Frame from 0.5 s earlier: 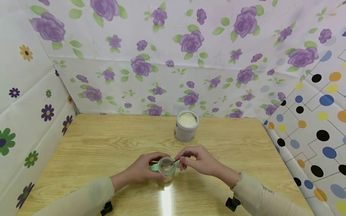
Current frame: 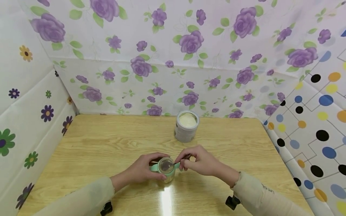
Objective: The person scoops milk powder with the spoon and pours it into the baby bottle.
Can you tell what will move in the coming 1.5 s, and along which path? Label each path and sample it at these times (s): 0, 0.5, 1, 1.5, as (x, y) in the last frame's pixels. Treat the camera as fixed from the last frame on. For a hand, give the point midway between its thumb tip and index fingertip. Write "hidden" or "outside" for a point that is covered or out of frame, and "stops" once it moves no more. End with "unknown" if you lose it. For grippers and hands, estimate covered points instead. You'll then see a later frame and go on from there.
brown measuring spoon: (177, 163) (181, 150) (196, 125) (198, 120)
right hand: (177, 160) (182, 145) (200, 121) (199, 116)

